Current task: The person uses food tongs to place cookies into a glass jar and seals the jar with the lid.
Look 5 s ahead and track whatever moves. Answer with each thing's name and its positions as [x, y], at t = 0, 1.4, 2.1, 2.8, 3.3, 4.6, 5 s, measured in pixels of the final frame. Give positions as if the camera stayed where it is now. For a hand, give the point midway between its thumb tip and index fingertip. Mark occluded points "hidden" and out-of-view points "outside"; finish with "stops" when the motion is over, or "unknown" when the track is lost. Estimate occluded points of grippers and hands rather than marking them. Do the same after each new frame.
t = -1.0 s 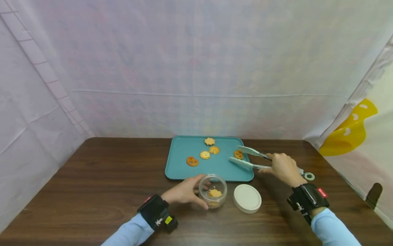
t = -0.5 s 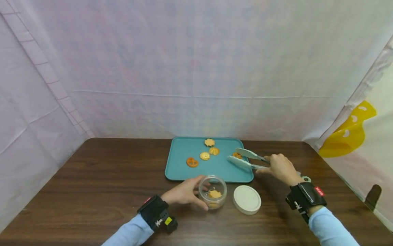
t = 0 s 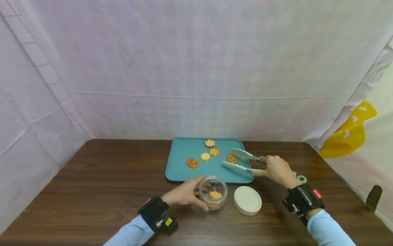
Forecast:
mint-tipped metal tongs: [258, 165] [259, 167] [260, 169] [263, 174] [264, 181] [252, 193] [252, 194]
golden pretzel-shaped cookie: [232, 159] [232, 157] [231, 158] [228, 161] [225, 168] [210, 185] [210, 186]
right hand: [254, 166] [255, 167] [257, 170] [261, 176] [263, 183] [250, 193] [250, 194]

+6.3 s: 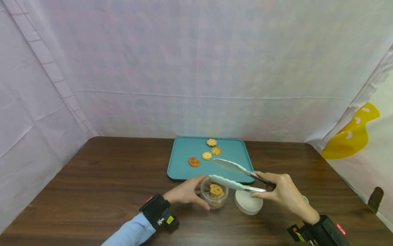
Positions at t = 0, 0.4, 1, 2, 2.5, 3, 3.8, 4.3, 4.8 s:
mint-tipped metal tongs: [252, 182] [252, 170] [251, 162] [246, 159] [243, 159] [242, 158] [243, 160] [247, 162] [252, 167]
right hand: [252, 184] [251, 171] [248, 164] [243, 161] [239, 159] [238, 159] [239, 160] [243, 163] [249, 168]

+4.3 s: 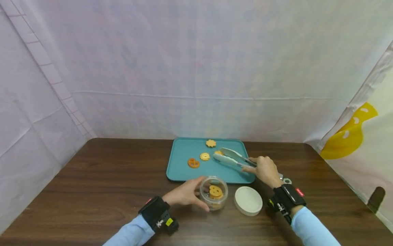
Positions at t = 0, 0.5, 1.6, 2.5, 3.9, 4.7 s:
mint-tipped metal tongs: [247, 163] [251, 168] [260, 183] [253, 195] stops
yellow swirl cookie: [219, 153] [221, 156] [220, 171] [210, 187] [211, 188] [212, 191]
right hand: [243, 164] [249, 169] [259, 186] [251, 196] stops

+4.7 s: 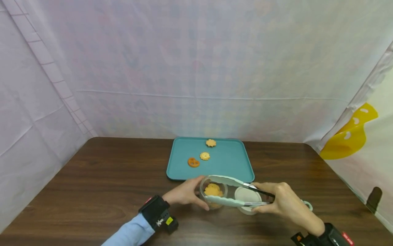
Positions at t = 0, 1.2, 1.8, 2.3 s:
mint-tipped metal tongs: [252, 195] [240, 170] [235, 165] [234, 164]
right hand: [249, 197] [238, 171] [232, 166] [231, 165]

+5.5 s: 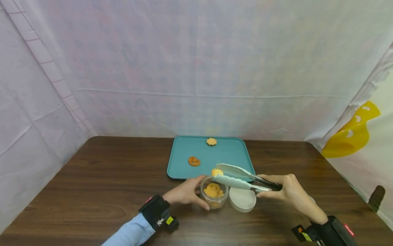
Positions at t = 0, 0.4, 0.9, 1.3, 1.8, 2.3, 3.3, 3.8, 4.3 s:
mint-tipped metal tongs: [256, 183] [258, 190] [257, 193] [257, 193] [256, 192] [256, 193] [250, 182] [237, 168] [226, 169]
pale round ring cookie: [217, 173] [216, 182] [216, 187] stops
right hand: [256, 185] [257, 191] [256, 195] [255, 194] [254, 193] [254, 194] [250, 183] [233, 169] [223, 169]

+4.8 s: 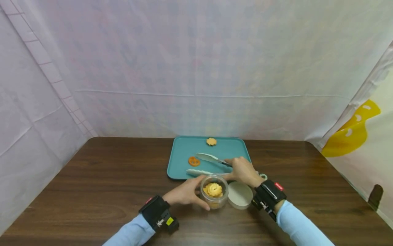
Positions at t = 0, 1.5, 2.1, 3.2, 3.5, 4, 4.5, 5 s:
mint-tipped metal tongs: [223, 169] [222, 165] [230, 167] [250, 173] [254, 174] [256, 182] [253, 188] [252, 188]
brown pretzel-shaped cookie: [194, 161] [194, 162] [200, 161] [215, 161] [217, 161] [217, 171] [212, 181] [212, 181]
right hand: [220, 169] [218, 167] [227, 169] [249, 174] [253, 176] [257, 184] [253, 190] [252, 190]

